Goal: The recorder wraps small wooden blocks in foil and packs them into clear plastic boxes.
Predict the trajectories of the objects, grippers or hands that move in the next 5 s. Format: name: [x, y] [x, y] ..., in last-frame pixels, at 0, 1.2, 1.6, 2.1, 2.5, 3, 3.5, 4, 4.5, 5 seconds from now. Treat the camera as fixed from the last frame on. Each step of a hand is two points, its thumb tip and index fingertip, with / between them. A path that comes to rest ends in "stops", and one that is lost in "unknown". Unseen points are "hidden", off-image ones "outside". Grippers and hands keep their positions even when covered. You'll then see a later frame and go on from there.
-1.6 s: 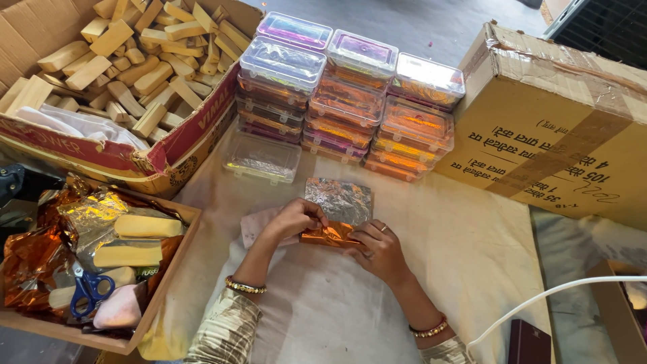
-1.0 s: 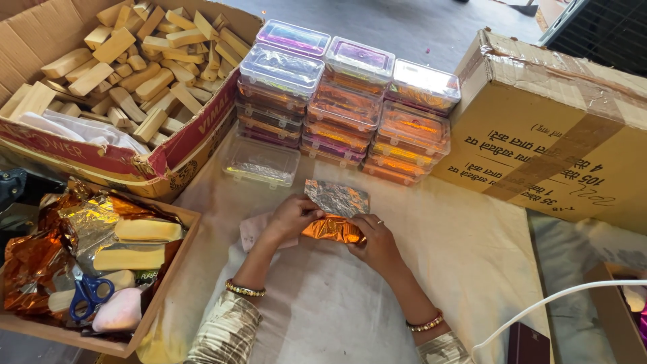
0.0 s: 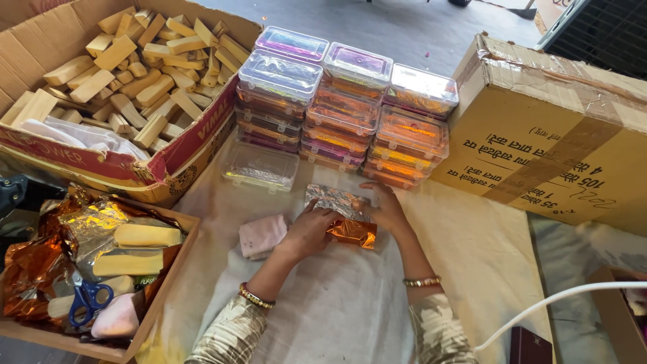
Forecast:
block wrapped in orange foil: [344, 226] [338, 227] [336, 228] [326, 228] [333, 231] [342, 229] [344, 232] [342, 229] stops
left hand: [332, 239]/[342, 219] [326, 235]/[336, 227] [326, 230]/[333, 225] [312, 216]/[320, 211] [326, 230]/[336, 223] [335, 233]/[341, 233] [333, 232]/[336, 235] [335, 225]/[336, 224] [335, 236]/[341, 223] [335, 228]/[339, 219]
right hand: [354, 209]/[361, 187] [348, 234]/[347, 230] [345, 241]/[346, 232] [344, 240]/[346, 231] [346, 239]/[346, 230] [350, 240]/[349, 234] [356, 240]/[356, 234] [348, 241]/[353, 223] [352, 238]/[356, 220] [353, 234]/[353, 219]

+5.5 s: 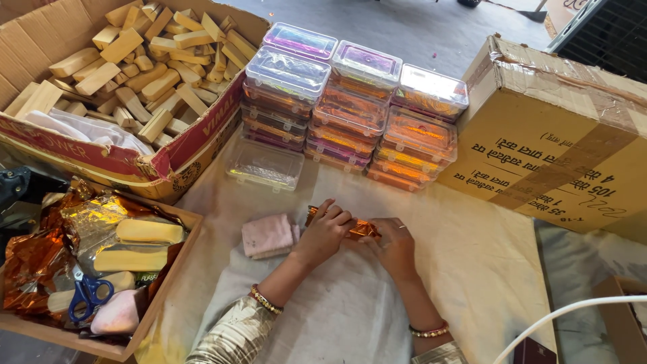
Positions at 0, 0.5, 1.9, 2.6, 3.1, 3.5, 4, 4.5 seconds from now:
block wrapped in orange foil: [350, 225] [352, 228] [351, 227] [336, 223] [338, 224] [337, 223] [346, 222] [344, 222]
left hand: [347, 233]/[355, 223] [344, 229]/[356, 223] [349, 232]/[353, 222] [310, 208]/[322, 198] [322, 208]/[308, 184] [319, 208]/[319, 192] [349, 238]/[353, 233] [346, 237]/[351, 232]
right hand: [361, 238]/[371, 221] [380, 228]/[383, 217] [357, 239]/[362, 225] [357, 236]/[362, 226] [356, 236]/[362, 226] [357, 236]/[363, 227] [361, 236]/[364, 219] [361, 220]/[359, 216]

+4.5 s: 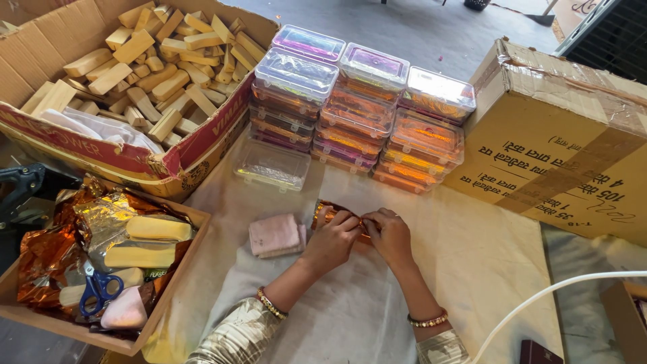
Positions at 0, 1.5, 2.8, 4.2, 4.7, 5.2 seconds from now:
left hand: [352, 238]/[357, 233] [350, 231]/[361, 225] [332, 213]/[335, 215] [352, 232]/[356, 227] [320, 210]/[328, 197] [314, 208]/[322, 208]
right hand: [367, 221]/[365, 217] [366, 211]/[362, 208] [362, 236]/[361, 222] stops

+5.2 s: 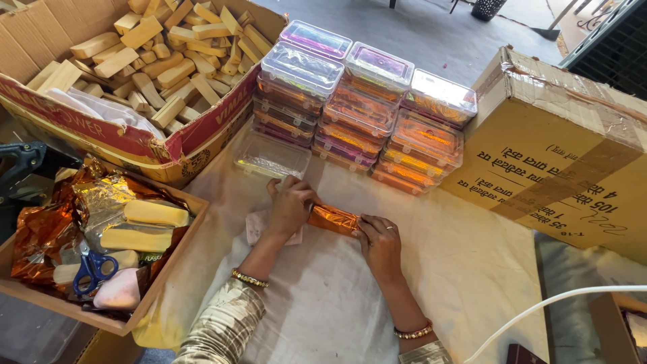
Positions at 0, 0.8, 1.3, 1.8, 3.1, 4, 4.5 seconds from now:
block wrapped in orange foil: [334, 219] [351, 224] [355, 223] [352, 225] [345, 219] [354, 218] [381, 202]
clear plastic box with hinged lid: [273, 159] [273, 159] [273, 159] [273, 159] [290, 172] [338, 210] [342, 210]
left hand: [310, 203]/[318, 203] [351, 228]/[354, 225] [350, 227]/[353, 227] [352, 229]/[353, 225] [273, 198]/[289, 150] [340, 236]/[342, 192] [334, 197]/[336, 184]
right hand: [358, 231]/[359, 220] [366, 228]/[369, 216] [362, 228]/[369, 212] [358, 232]/[359, 218] [365, 229]/[368, 218] [368, 227]/[366, 222] [389, 218]/[390, 208]

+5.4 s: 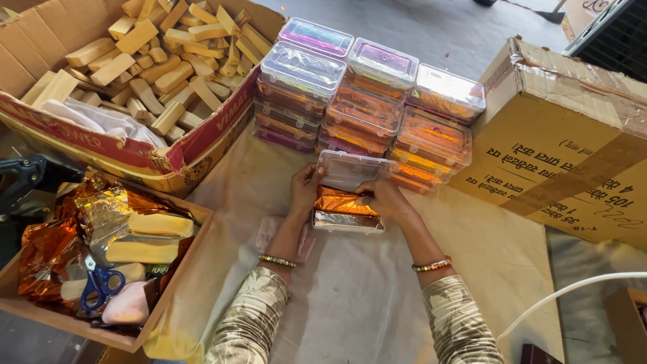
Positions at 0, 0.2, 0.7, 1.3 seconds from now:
left hand: [322, 167]/[326, 172] [323, 168]/[327, 171] [323, 171]/[327, 171] [312, 178]/[304, 175]

